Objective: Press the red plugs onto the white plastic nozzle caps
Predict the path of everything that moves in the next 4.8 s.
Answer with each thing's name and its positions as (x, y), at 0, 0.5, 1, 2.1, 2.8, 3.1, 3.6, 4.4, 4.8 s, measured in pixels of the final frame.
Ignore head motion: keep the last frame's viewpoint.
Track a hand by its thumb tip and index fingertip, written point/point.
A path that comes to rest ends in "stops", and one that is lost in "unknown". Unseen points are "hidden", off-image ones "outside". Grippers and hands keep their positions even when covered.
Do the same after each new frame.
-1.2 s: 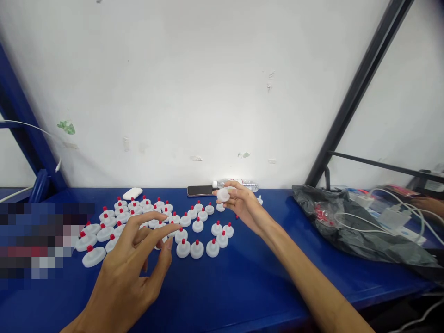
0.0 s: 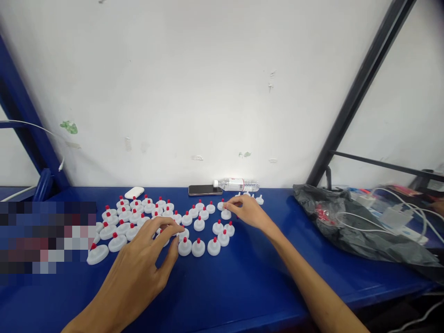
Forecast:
white plastic nozzle cap: hidden (239, 198) (208, 221) (185, 240) (184, 241) (185, 242) (185, 245) (196, 240) (229, 196)
small red plug: hidden hidden hidden (238, 212) (224, 201) (202, 223) (202, 240) hidden hidden
left hand: (175, 238)/(184, 230) (178, 238)/(186, 234) (186, 245)/(188, 222) (184, 241)/(195, 228) (190, 245)/(191, 223) (188, 246)/(192, 227) (187, 251)/(194, 230) (191, 252)/(195, 227) (179, 247)/(191, 228)
right hand: (226, 202)/(225, 210) (242, 198)/(237, 195) (209, 212)/(209, 212) (243, 211)/(240, 213) (226, 209)/(225, 204) (208, 244)/(204, 228) (204, 242)/(201, 231) (198, 245)/(190, 217) (229, 191)/(236, 186)

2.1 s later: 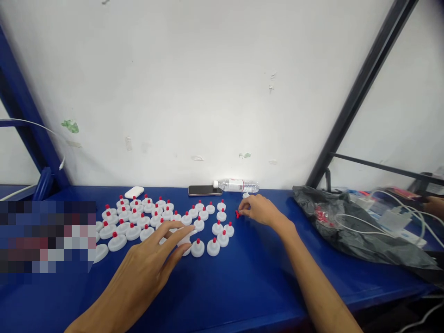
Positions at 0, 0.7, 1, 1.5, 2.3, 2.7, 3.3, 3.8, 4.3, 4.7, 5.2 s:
white plastic nozzle cap: (185, 240) (184, 241) (184, 242) (185, 245) (196, 241) (229, 197) (235, 190) (232, 190) (232, 192) (230, 193) (197, 235)
small red plug: (237, 213) (223, 202) (202, 223) (202, 240) hidden hidden hidden hidden hidden hidden (192, 243)
left hand: (184, 242)/(195, 228) (189, 245)/(191, 223) (187, 246)/(192, 227) (187, 251)/(194, 230) (190, 253)/(195, 227) (178, 247)/(191, 228) (178, 247)/(193, 232) (180, 248)/(195, 237) (180, 248)/(199, 240) (182, 249)/(197, 239) (183, 250)/(193, 235)
right hand: (242, 211)/(240, 213) (225, 210)/(225, 204) (208, 244)/(203, 228) (203, 243)/(200, 231) (198, 245)/(190, 217) (229, 191)/(236, 187) (241, 179)/(238, 192) (237, 183)/(229, 181) (231, 189)/(226, 182) (230, 189)/(225, 183) (179, 259)/(184, 221)

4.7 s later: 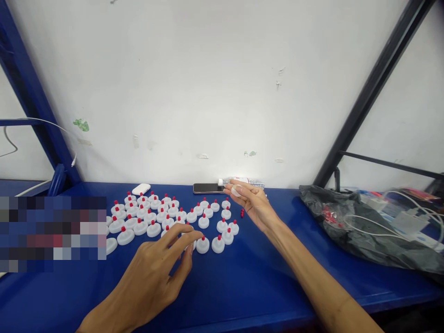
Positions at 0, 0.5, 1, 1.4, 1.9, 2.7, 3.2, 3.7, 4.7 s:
white plastic nozzle cap: (236, 191) (202, 231) (194, 233) (194, 234) (187, 244) (233, 186) (236, 205) stops
white plastic nozzle cap: (255, 200) (255, 200) (255, 200) (255, 200) (255, 200) hidden hidden (249, 191) (167, 223)
small red plug: hidden (199, 239) (183, 237) (180, 236) (175, 245) (231, 185) (237, 200) stops
left hand: (188, 245)/(203, 235) (189, 245)/(200, 231) (183, 240)/(189, 236) (177, 240)/(185, 241) (164, 247)/(175, 256) (170, 233)/(171, 239) (174, 234)/(177, 234) (183, 237)/(183, 241) (174, 226)/(177, 215)
right hand: (235, 186)/(231, 181) (185, 254)/(190, 217) (185, 246)/(184, 225) (180, 255)/(186, 223) (176, 265)/(176, 232) (229, 189)/(229, 190) (236, 192)/(238, 195) (249, 188)/(247, 189) (244, 209)/(244, 208)

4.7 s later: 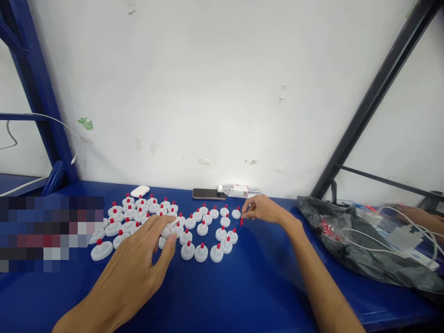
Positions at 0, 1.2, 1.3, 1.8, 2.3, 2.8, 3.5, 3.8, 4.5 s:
white plastic nozzle cap: (169, 229) (177, 235) (177, 235) (179, 237) (180, 239) (183, 241) (199, 224) (227, 191) (237, 226)
small red plug: (242, 219) (234, 227) (233, 229) (221, 227) (204, 226) (191, 233) hidden hidden (239, 220)
left hand: (175, 232)/(177, 221) (183, 239)/(185, 224) (183, 239)/(185, 225) (182, 240)/(186, 223) (181, 242)/(189, 226) (186, 243)/(191, 228) (185, 245)/(195, 228) (180, 243)/(193, 232) (182, 244)/(194, 236)
right hand: (243, 218)/(243, 216) (234, 228)/(233, 225) (233, 231)/(231, 229) (226, 227)/(228, 228) (201, 234)/(200, 229) (196, 243)/(195, 238) (197, 242)/(192, 221) (228, 192)/(224, 185) (246, 206)/(246, 209)

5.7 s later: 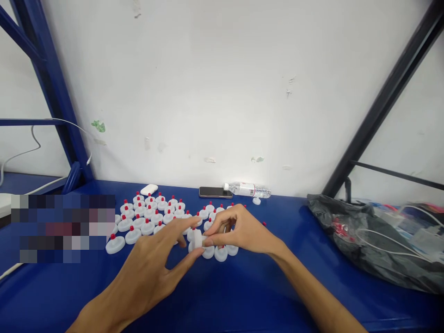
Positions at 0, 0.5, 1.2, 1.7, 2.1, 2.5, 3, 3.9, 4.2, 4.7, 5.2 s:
white plastic nozzle cap: (197, 240) (195, 240) (195, 241) (194, 240) (195, 246) (197, 245) (201, 243) (254, 185) (254, 188) (250, 210) (250, 210)
small red plug: (264, 224) (265, 223) (238, 194) (207, 233) hidden hidden hidden hidden hidden (252, 204) (252, 204)
left hand: (199, 246)/(201, 226) (196, 243)/(204, 228) (196, 242)/(204, 218) (198, 243)/(205, 217) (199, 248)/(207, 224) (199, 248)/(205, 224) (202, 252)/(210, 228) (186, 242)/(202, 226) (186, 240)/(203, 226) (190, 240)/(203, 230) (189, 240)/(202, 223)
right hand: (205, 250)/(206, 243) (265, 216)/(266, 218) (241, 199)/(235, 198) (210, 244)/(206, 235) (209, 253)/(206, 243) (212, 247)/(207, 237) (209, 252)/(191, 223) (251, 182)/(250, 178) (255, 182)/(251, 183) (258, 196)/(255, 199) (262, 193)/(259, 191)

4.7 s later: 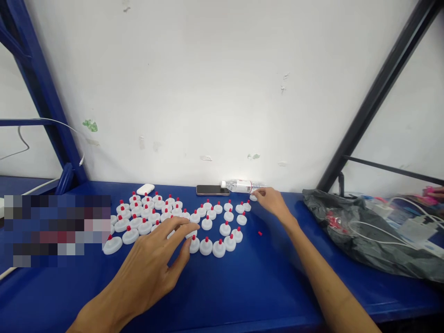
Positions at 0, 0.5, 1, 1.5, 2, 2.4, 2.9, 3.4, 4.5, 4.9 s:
white plastic nozzle cap: (254, 196) (256, 193) (197, 229) (191, 238) (194, 240) (191, 241) (193, 243) (192, 243) stops
small red plug: (260, 233) (260, 233) (260, 233) (260, 233) (258, 232) (233, 214) (221, 220) (204, 228) hidden hidden
left hand: (187, 237)/(199, 228) (186, 238)/(198, 220) (196, 242)/(201, 217) (193, 240)/(203, 226) (195, 243)/(206, 230) (194, 243)/(205, 227) (193, 250)/(211, 229) (191, 247)/(209, 231) (193, 247)/(213, 224) (192, 245)/(211, 223)
right hand: (255, 193)/(252, 195) (258, 190)/(255, 188) (204, 224)/(206, 222) (233, 202)/(233, 209) (263, 234)/(263, 238) (235, 217)/(236, 221) (203, 245)/(207, 246) (207, 233)/(207, 232) stops

